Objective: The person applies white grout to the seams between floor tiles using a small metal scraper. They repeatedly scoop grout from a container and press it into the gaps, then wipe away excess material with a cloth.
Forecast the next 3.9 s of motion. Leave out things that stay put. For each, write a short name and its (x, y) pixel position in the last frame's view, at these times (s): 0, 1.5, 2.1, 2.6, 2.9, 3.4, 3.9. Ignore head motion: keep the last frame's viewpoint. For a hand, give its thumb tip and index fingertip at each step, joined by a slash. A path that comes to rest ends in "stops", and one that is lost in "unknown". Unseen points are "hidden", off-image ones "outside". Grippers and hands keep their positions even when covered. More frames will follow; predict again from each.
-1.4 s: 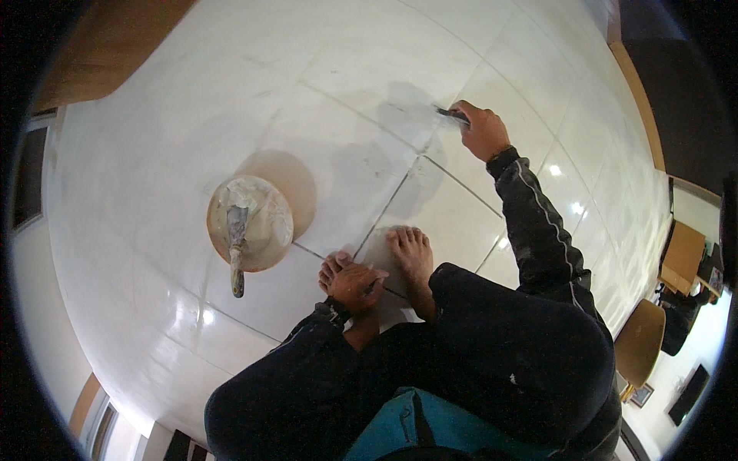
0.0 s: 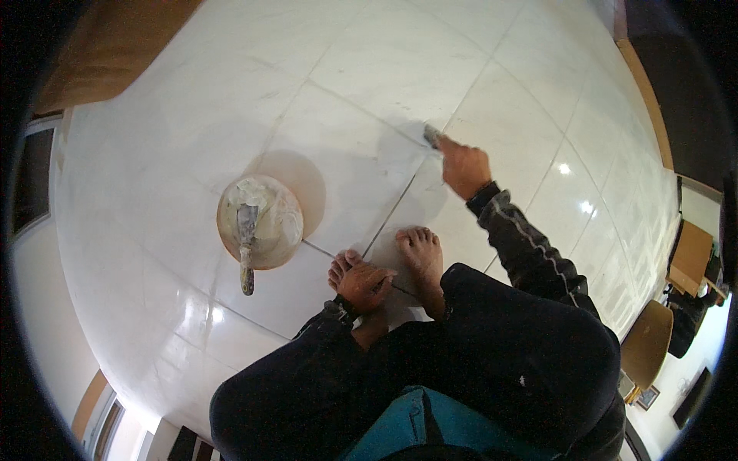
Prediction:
small flat grout scraper: (432, 137) (440, 162) (391, 114) (371, 161) (360, 104) (395, 130) (426, 123)
right hand: (448, 161)/(439, 144) (469, 174)/(451, 165) (414, 136)/(402, 114) (396, 170)/(382, 160) (380, 108)/(360, 102) (417, 128)/(398, 131) (452, 120)/(431, 122)

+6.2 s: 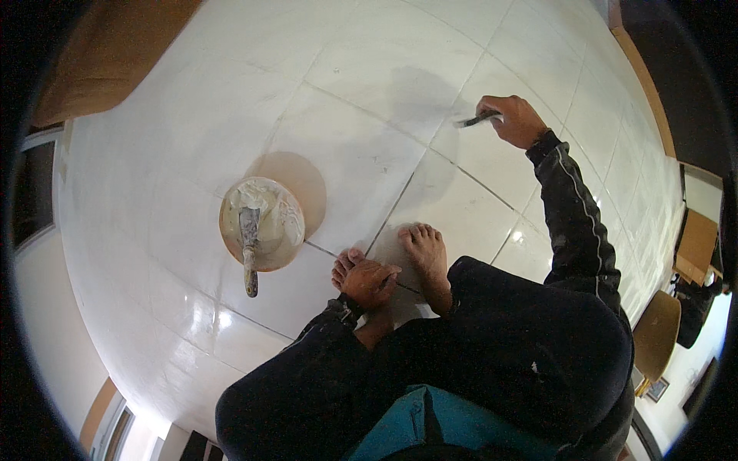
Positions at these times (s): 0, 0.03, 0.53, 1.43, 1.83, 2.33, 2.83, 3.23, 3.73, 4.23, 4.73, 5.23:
small flat grout scraper: (474, 120) (477, 124) (466, 196) (437, 142) (359, 149) (412, 193) (436, 281) (497, 227) (470, 194) (514, 229) (473, 203) (494, 183)
left hand: (392, 277)/(395, 270) (393, 277)/(396, 270) (446, 239)/(442, 205) (196, 318)/(192, 300) (320, 304)/(319, 295) (339, 327)/(345, 315) (338, 322)/(347, 308) (343, 316)/(347, 307) (337, 323)/(338, 316) stops
right hand: (500, 120)/(487, 115) (501, 124)/(488, 118) (486, 201)/(470, 175) (451, 153)/(441, 136) (383, 161)/(363, 154) (428, 210)/(420, 192) (437, 294)/(445, 275) (489, 238)/(494, 226) (477, 215)/(469, 202) (527, 233)/(514, 224) (484, 218)/(477, 200) (510, 191)/(497, 182)

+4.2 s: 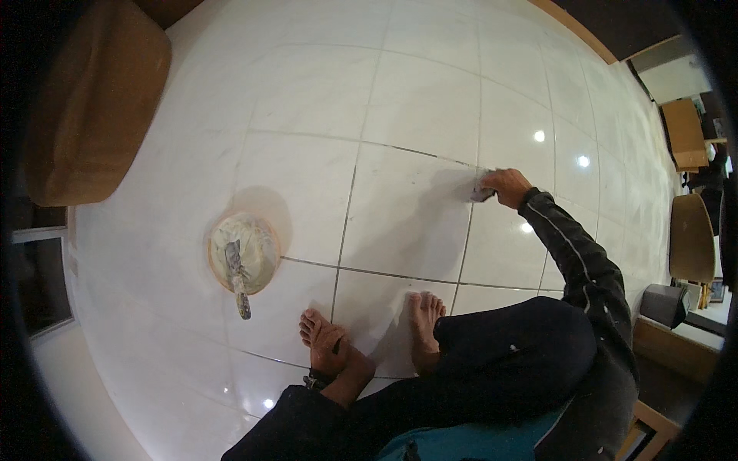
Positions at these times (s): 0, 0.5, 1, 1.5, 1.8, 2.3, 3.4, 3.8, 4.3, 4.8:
small flat grout scraper: (482, 188) (428, 179) (441, 154) (470, 182) (482, 215) (451, 229) (433, 261) (481, 255) (459, 239) (472, 277)
left hand: (343, 338)/(343, 333) (345, 342)/(343, 336) (340, 344)/(342, 338) (342, 338)/(344, 332) (348, 334)/(350, 327) (347, 330)/(347, 321) stops
right hand: (496, 186)/(480, 184) (445, 188)/(431, 175) (459, 154)/(443, 153) (489, 188)/(472, 181) (498, 219)/(480, 217) (465, 248)/(458, 235) (453, 275)/(445, 261) (499, 266)/(480, 264) (466, 263)/(464, 247) (479, 296)/(471, 286)

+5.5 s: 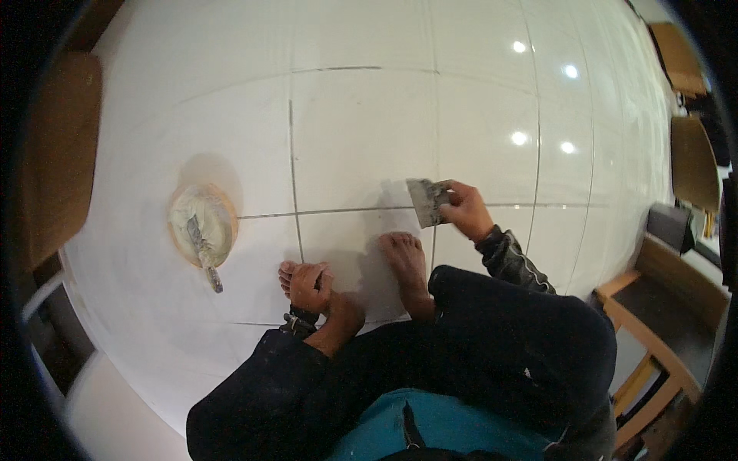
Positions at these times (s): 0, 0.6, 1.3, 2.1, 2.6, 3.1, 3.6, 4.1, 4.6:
small flat grout scraper: (428, 202) (381, 45) (338, 81) (335, 100) (332, 79) (310, 40) (316, 99) (339, 25) (363, 92)
left hand: (326, 272)/(323, 265) (331, 283)/(331, 274) (337, 286)/(338, 278) (338, 287)/(338, 282) (334, 286)/(334, 280) (336, 286)/(337, 280) (338, 287)/(341, 278) (336, 286)/(339, 278) (336, 284)/(336, 275)
right hand: (440, 204)/(433, 185) (405, 54)/(389, 38) (364, 79)/(343, 84) (348, 115)/(349, 114) (359, 68)/(347, 82) (335, 46)/(323, 42) (338, 90)/(328, 93) (358, 21)/(341, 30) (386, 109)/(384, 105)

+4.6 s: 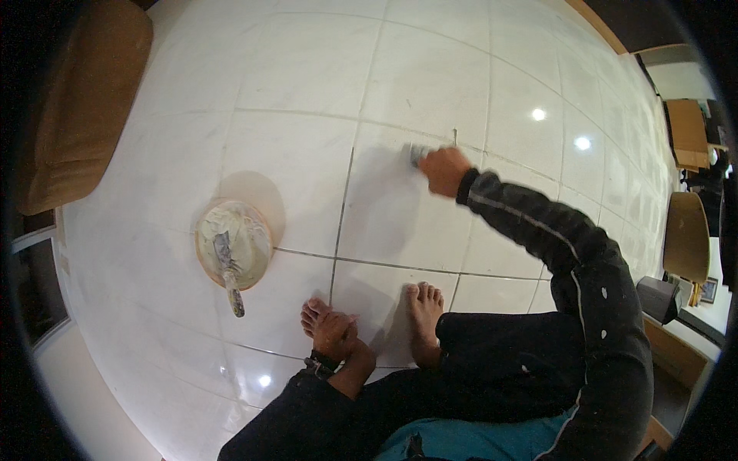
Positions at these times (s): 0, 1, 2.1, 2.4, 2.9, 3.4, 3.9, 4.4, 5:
small flat grout scraper: (419, 156) (391, 80) (466, 161) (457, 214) (461, 130) (463, 187) (457, 123) (498, 188) (489, 133)
right hand: (437, 177)/(435, 172) (411, 83)/(403, 79) (483, 171)/(468, 166) (467, 213)/(460, 201) (472, 130)/(464, 117) (479, 202)/(465, 187) (475, 124)/(454, 122) (514, 190)/(495, 187) (501, 150)/(496, 139)

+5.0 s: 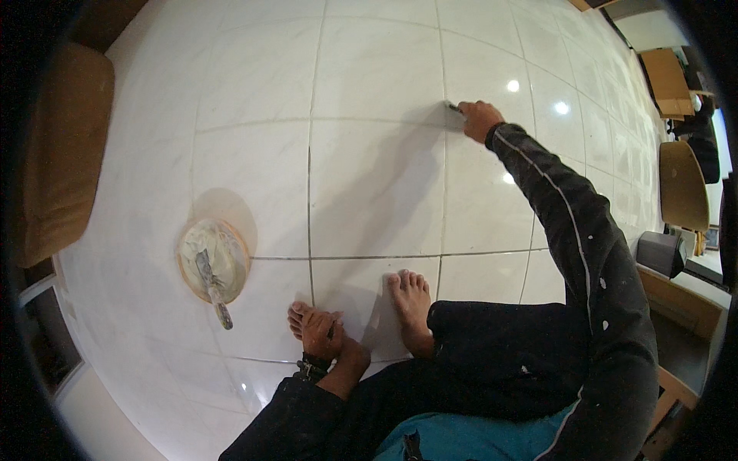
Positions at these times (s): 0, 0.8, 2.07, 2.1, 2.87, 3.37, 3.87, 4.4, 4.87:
small flat grout scraper: (453, 108) (438, 137) (414, 171) (414, 173) (456, 147) (430, 194) (458, 166) (443, 241) (459, 200)
right hand: (468, 123)/(462, 114) (460, 149)/(444, 138) (435, 186)/(428, 172) (438, 185)/(426, 172) (466, 167)/(464, 157) (446, 212)/(429, 201) (472, 183)/(467, 171) (462, 242)/(441, 232) (475, 203)/(453, 202)

